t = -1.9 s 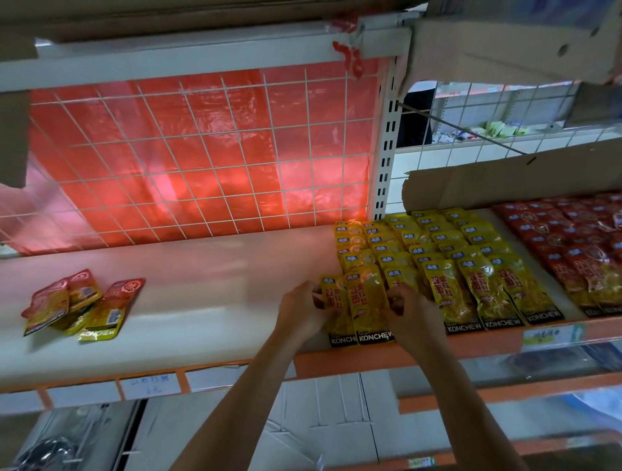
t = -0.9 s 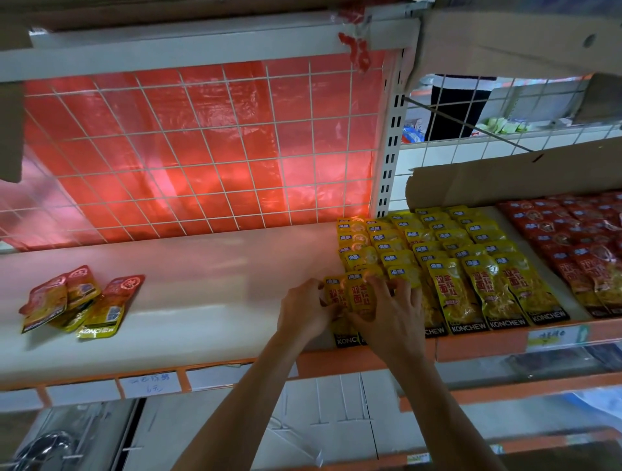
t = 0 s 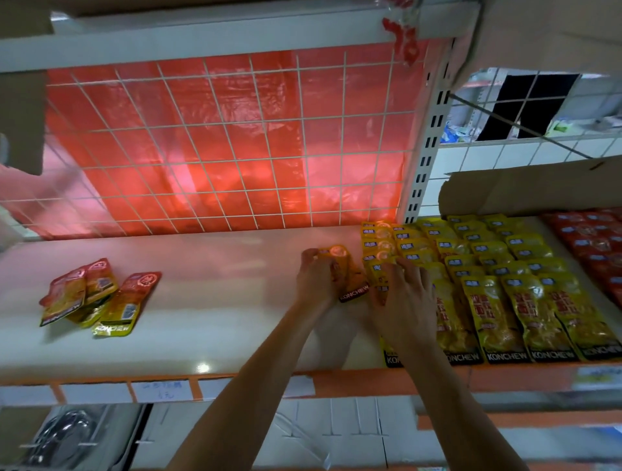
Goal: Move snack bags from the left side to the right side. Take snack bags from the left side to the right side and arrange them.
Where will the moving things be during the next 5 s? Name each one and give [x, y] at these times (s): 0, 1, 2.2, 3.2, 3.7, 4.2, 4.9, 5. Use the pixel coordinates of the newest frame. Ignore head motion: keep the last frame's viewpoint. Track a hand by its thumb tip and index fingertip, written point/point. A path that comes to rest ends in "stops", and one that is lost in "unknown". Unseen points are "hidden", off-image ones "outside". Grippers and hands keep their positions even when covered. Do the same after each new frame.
orange snack bag: [345, 273] [345, 246] stops
red and gold snack bag: [64, 296] [64, 296] [125, 267] [552, 347] outside outside outside outside
red and gold snack bag: [128, 304] [128, 304] [176, 263] outside outside outside outside outside
left hand: [343, 277]/[338, 265] [243, 256]/[244, 242] [142, 279]/[126, 262] [556, 356]/[563, 339] outside outside outside outside
right hand: [371, 291]/[385, 271] [260, 279]/[260, 261] [180, 278]/[182, 264] outside outside outside outside outside

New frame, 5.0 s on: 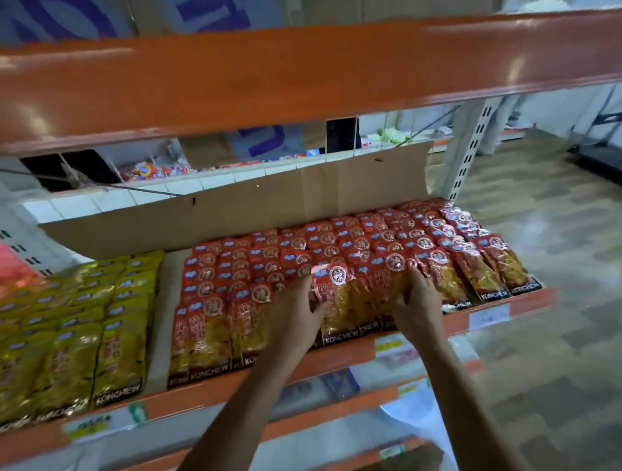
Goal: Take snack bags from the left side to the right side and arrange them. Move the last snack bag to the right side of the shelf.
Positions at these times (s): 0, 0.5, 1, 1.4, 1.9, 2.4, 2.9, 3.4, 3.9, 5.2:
red and gold snack bag: [335, 300] [300, 310] hidden hidden hidden hidden hidden hidden hidden hidden
red and gold snack bag: [391, 286] [355, 298] hidden hidden hidden hidden hidden hidden hidden hidden
red and gold snack bag: outside outside outside outside outside outside outside outside outside [311, 306]
red and gold snack bag: outside outside outside outside outside outside outside outside outside [410, 287]
left hand: [334, 296]/[314, 276] [310, 292]/[293, 271] [24, 356]/[11, 336] outside outside outside outside outside [5, 398]/outside [317, 333]/[314, 315]
right hand: [402, 296]/[407, 269] [358, 307]/[368, 272] [71, 370]/[90, 338] outside outside outside outside outside [57, 381]/[50, 366] [415, 297]/[421, 249]

